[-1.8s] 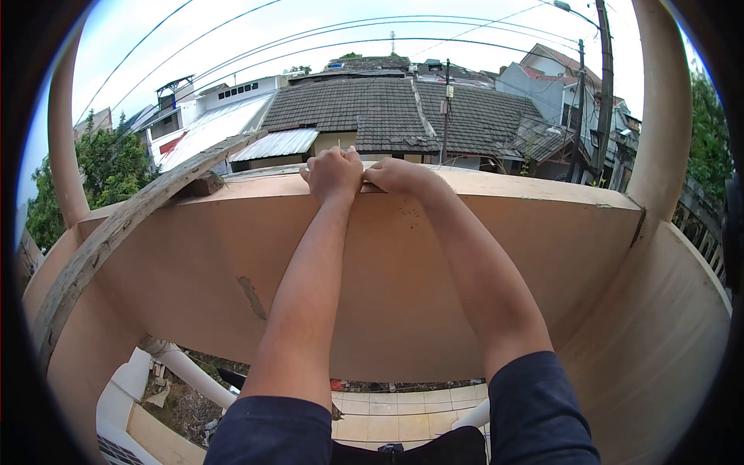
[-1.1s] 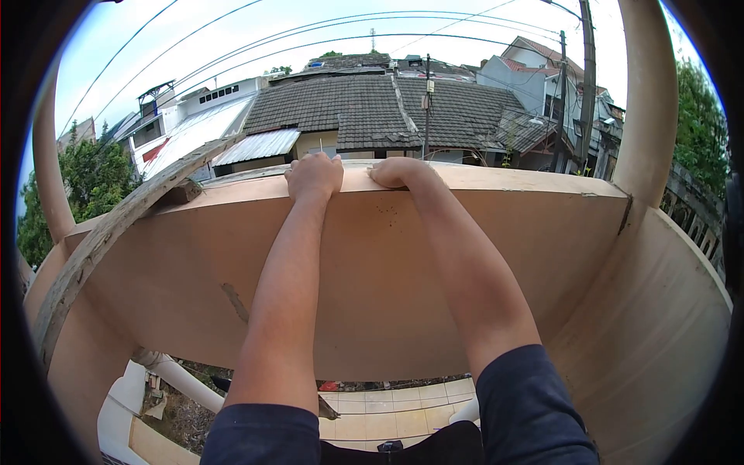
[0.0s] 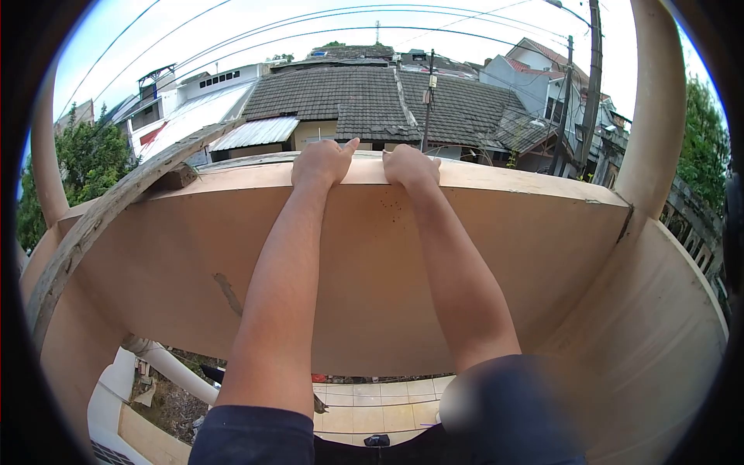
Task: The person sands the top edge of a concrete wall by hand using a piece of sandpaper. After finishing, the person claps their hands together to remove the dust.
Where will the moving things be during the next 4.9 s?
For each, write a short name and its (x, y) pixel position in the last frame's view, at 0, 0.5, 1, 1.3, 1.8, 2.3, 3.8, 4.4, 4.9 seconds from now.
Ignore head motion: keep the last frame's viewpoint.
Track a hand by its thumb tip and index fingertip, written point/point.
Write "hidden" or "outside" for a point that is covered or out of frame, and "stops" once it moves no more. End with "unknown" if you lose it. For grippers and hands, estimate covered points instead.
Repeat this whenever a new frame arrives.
small brown piece of sandpaper: (386, 155) (379, 155) (385, 156) (361, 163) (368, 159) (379, 153) stops
right hand: (388, 160)/(397, 168) (381, 154)/(388, 166) (385, 157)/(395, 162) (363, 171)/(361, 168) (371, 166)/(372, 167) (382, 161)/(387, 162) (380, 167)/(379, 166) stops

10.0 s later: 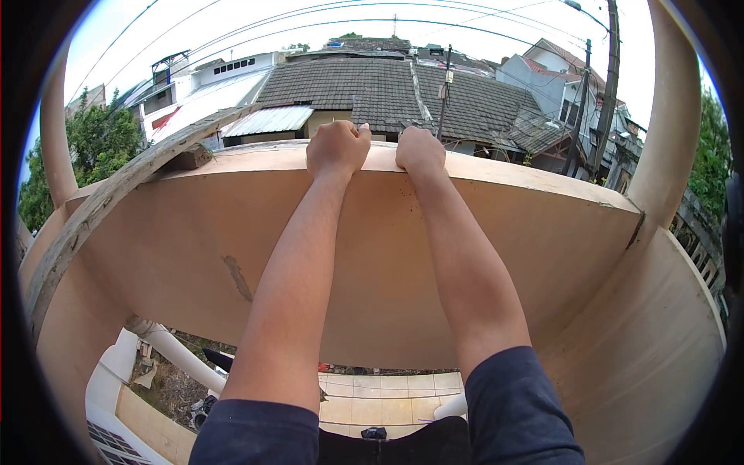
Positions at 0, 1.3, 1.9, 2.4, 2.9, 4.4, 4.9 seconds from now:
small brown piece of sandpaper: hidden (404, 142) (384, 143) (386, 140) (400, 139) (378, 143) (391, 140)
right hand: (402, 148)/(403, 146) (407, 154)/(405, 153) (388, 148)/(383, 147) (388, 148)/(385, 146) (401, 149)/(400, 147) (377, 149)/(373, 150) (389, 146)/(381, 145)

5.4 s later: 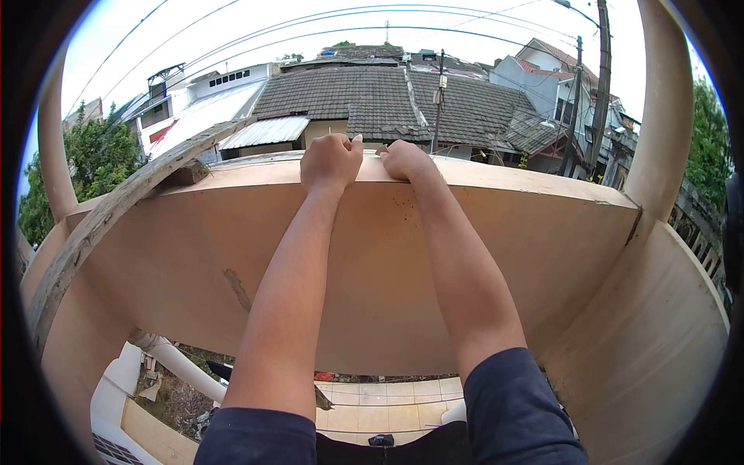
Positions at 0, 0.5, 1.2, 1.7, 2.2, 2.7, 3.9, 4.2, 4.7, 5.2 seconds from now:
right hand: (383, 156)/(385, 158) (382, 157)/(379, 157) (376, 157)/(375, 155) (372, 158)/(369, 158) (372, 159)/(368, 157) (379, 159)/(377, 157) (381, 161)/(380, 157) (385, 157)/(385, 154) (378, 161)/(379, 157) (371, 159)/(369, 158)

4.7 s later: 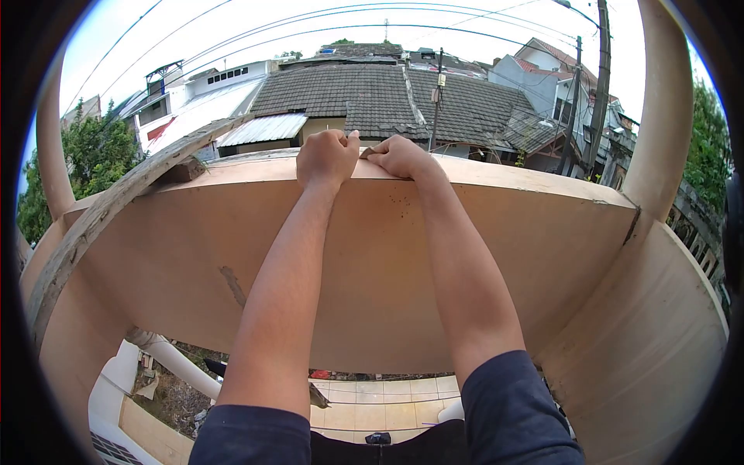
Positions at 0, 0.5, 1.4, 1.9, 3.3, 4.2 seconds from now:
right hand: (375, 159)/(376, 154) (368, 156)/(365, 156) (372, 157)/(370, 156) (373, 158)/(374, 160) (379, 157)/(376, 156) (392, 154)/(385, 153)

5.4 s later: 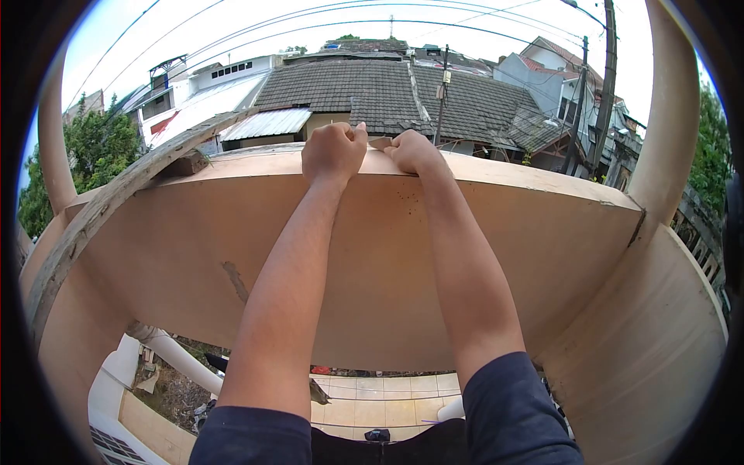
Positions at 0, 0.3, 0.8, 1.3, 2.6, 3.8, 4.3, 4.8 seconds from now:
small brown piece of sandpaper: (380, 143) (376, 145) (392, 141) (379, 145) (392, 146) (399, 158) (408, 170) (434, 161)
left hand: (362, 126)/(350, 147) (361, 128)/(351, 146) (361, 128)/(352, 145) (361, 128)/(352, 147) (383, 145)/(360, 121) (377, 176)/(356, 166) stops
right hand: (383, 152)/(387, 150) (376, 154)/(379, 155) (400, 151)/(402, 151) (384, 151)/(386, 152) (402, 154)/(406, 156) (399, 170)/(406, 174) (404, 176)/(408, 164) (434, 166)/(434, 153)

